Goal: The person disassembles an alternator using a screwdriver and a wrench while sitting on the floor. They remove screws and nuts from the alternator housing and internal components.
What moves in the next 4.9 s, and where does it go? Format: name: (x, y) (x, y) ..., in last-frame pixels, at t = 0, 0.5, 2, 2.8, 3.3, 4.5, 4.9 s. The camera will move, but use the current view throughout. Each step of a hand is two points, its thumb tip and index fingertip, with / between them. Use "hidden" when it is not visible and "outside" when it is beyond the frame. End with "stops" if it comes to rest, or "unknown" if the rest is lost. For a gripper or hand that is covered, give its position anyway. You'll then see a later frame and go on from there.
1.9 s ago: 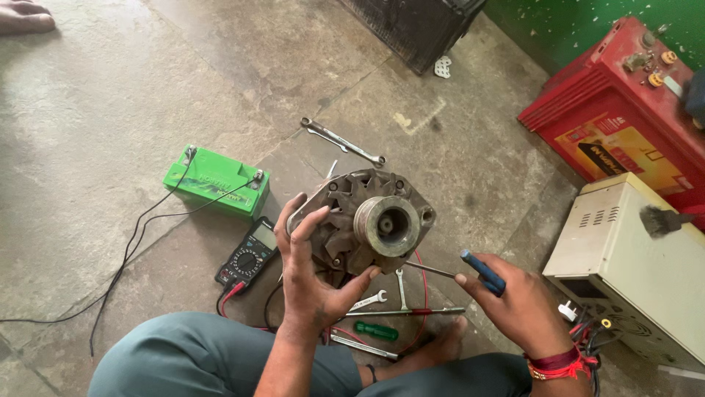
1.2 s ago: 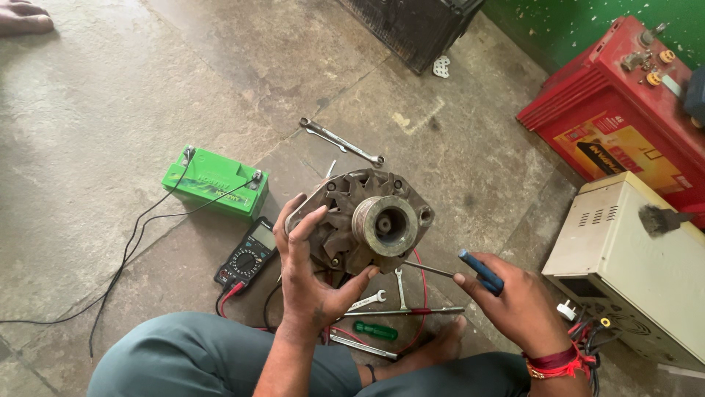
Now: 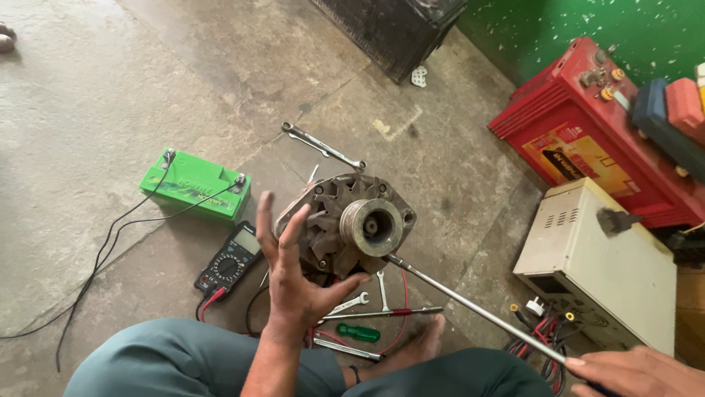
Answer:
alternator: (348, 228) (341, 224) (336, 218) (337, 218) (333, 223) stops
blue T-handle socket wrench: (518, 334) (527, 314) (520, 278) (517, 256) (609, 245) (429, 135) (408, 164)
left hand: (370, 279)/(303, 208) (368, 279)/(273, 203) (365, 268)/(288, 209) (367, 265)/(290, 206) (364, 268)/(290, 217) (356, 262)/(295, 208) (356, 262)/(297, 212)
right hand: (585, 393)/(565, 354) (607, 371)/(550, 325) (606, 213)/(606, 201) (627, 217)/(615, 215) (681, 208)/(666, 196) (504, 75)/(530, 62) (486, 129)/(496, 104)

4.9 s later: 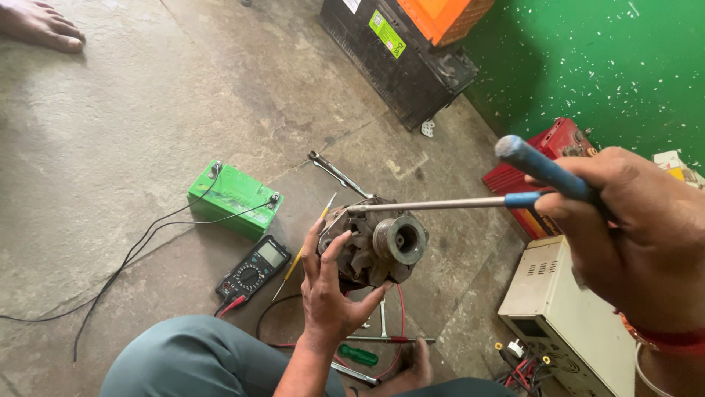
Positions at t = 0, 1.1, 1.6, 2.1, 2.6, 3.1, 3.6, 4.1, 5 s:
blue T-handle socket wrench: (479, 203) (473, 190) (471, 192) (465, 199) (472, 191) (483, 184) (566, 169) (558, 180) (563, 172)
right hand: (547, 186)/(553, 171) (553, 151)/(543, 146) (545, 144)/(544, 129) (581, 154)/(537, 67) (594, 134)/(566, 124) (594, 137)/(538, 76) (674, 151)/(673, 135) (654, 162)/(593, 101) (572, 142)/(585, 91)

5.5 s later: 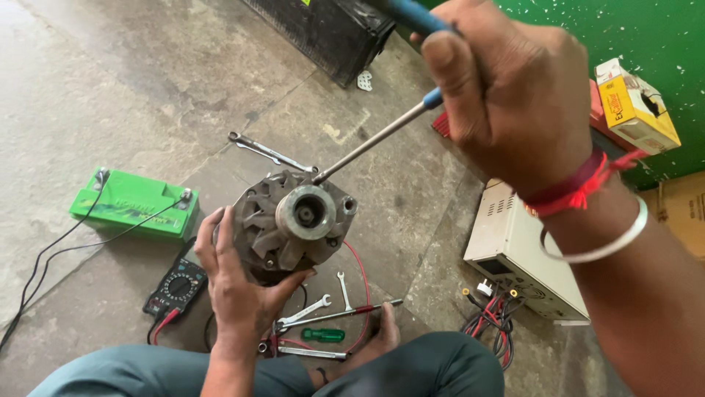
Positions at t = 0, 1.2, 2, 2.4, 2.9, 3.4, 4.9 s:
blue T-handle socket wrench: (402, 121) hidden (421, 99) (424, 108) (418, 111) (452, 67) (349, 112)
left hand: (313, 270)/(231, 210) (317, 265)/(232, 209) (320, 260)/(232, 204) (319, 262)/(237, 207) (318, 262)/(239, 206) (321, 264)/(247, 213) (319, 262)/(245, 210)

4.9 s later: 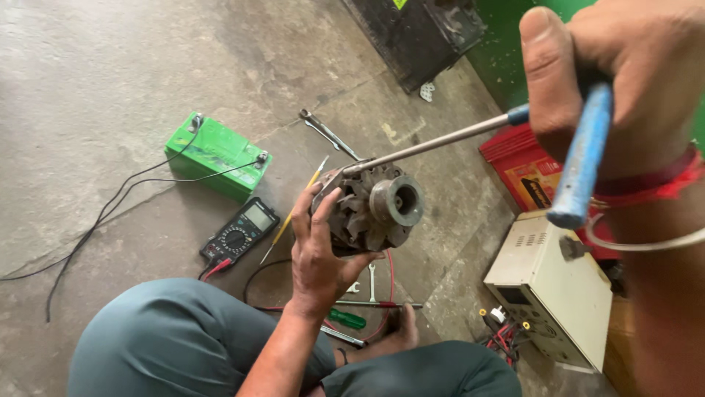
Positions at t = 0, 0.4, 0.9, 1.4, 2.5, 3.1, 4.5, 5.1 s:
blue T-handle socket wrench: (485, 126) (487, 127) (566, 175) (534, 263) (518, 262) (519, 272) (618, 269) (623, 272)
left hand: (382, 254)/(335, 191) (387, 254)/(339, 191) (391, 262)/(332, 190) (393, 253)/(342, 190) (392, 257)/(339, 185) (394, 259)/(340, 185) (387, 260)/(344, 178) (387, 259)/(344, 178)
right hand: (514, 99)/(575, 111) (520, 97)/(568, 114) (588, 160)/(630, 173) (548, 259)/(586, 258) (531, 208)/(601, 231) (558, 177)/(590, 215) (659, 207)/(648, 244) (567, 236)/(630, 263)

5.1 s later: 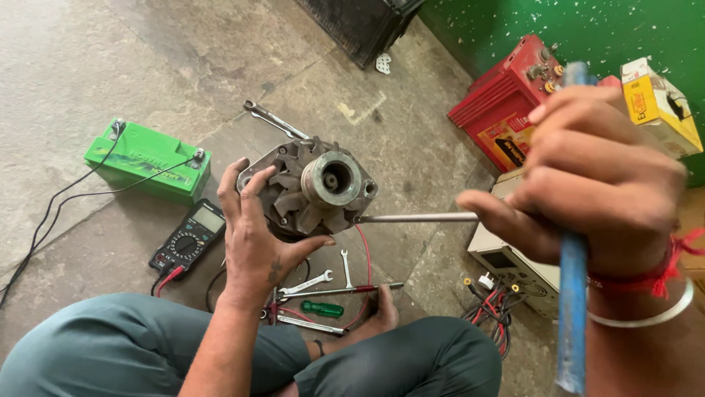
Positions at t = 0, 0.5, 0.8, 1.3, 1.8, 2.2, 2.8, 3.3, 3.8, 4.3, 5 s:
alternator: (308, 189) (312, 192) (314, 191) (314, 194) (314, 194) (321, 186) (321, 188) (322, 188) (351, 214) (354, 226) (333, 202)
blue T-handle socket wrench: (468, 216) (466, 212) (468, 216) (558, 259) (477, 220) (412, 264) (369, 261) stops
left hand: (332, 242)/(267, 165) (333, 244)/(254, 157) (331, 240)/(259, 163) (318, 238)/(268, 162) (311, 224)/(247, 157) (317, 236)/(249, 150) (294, 198)/(243, 149) (247, 192)/(276, 171) (266, 213)/(310, 186) (256, 204)/(273, 156) (257, 171)/(281, 142)
right hand: (469, 188)/(540, 207) (479, 157)/(542, 185) (499, 141)/(552, 183) (579, 180)/(623, 219) (491, 218)/(503, 215) (407, 300)/(402, 287) (385, 254)/(385, 235) (395, 175)/(360, 181) (420, 192)/(390, 191) (414, 214)/(386, 202) (393, 179)/(373, 188)

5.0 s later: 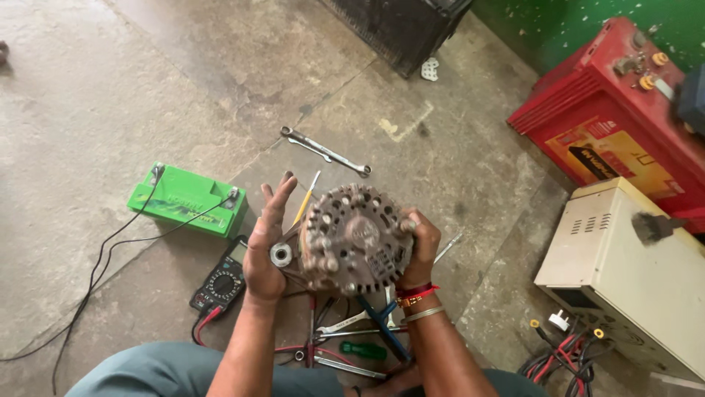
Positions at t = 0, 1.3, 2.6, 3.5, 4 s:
alternator: (352, 240) (332, 256) (335, 254) (325, 259) (318, 257)
small silver ring spanner: (350, 367) hidden (396, 294) (393, 282) (410, 269)
left hand: (260, 224)/(291, 185) (341, 295)/(323, 211) (332, 325)/(313, 202) (334, 323)/(311, 208) (336, 322)/(304, 195)
right hand: (418, 216)/(397, 223) (337, 360)/(339, 357) (421, 316)/(416, 322) (418, 303)/(421, 315) (428, 280)/(427, 273)

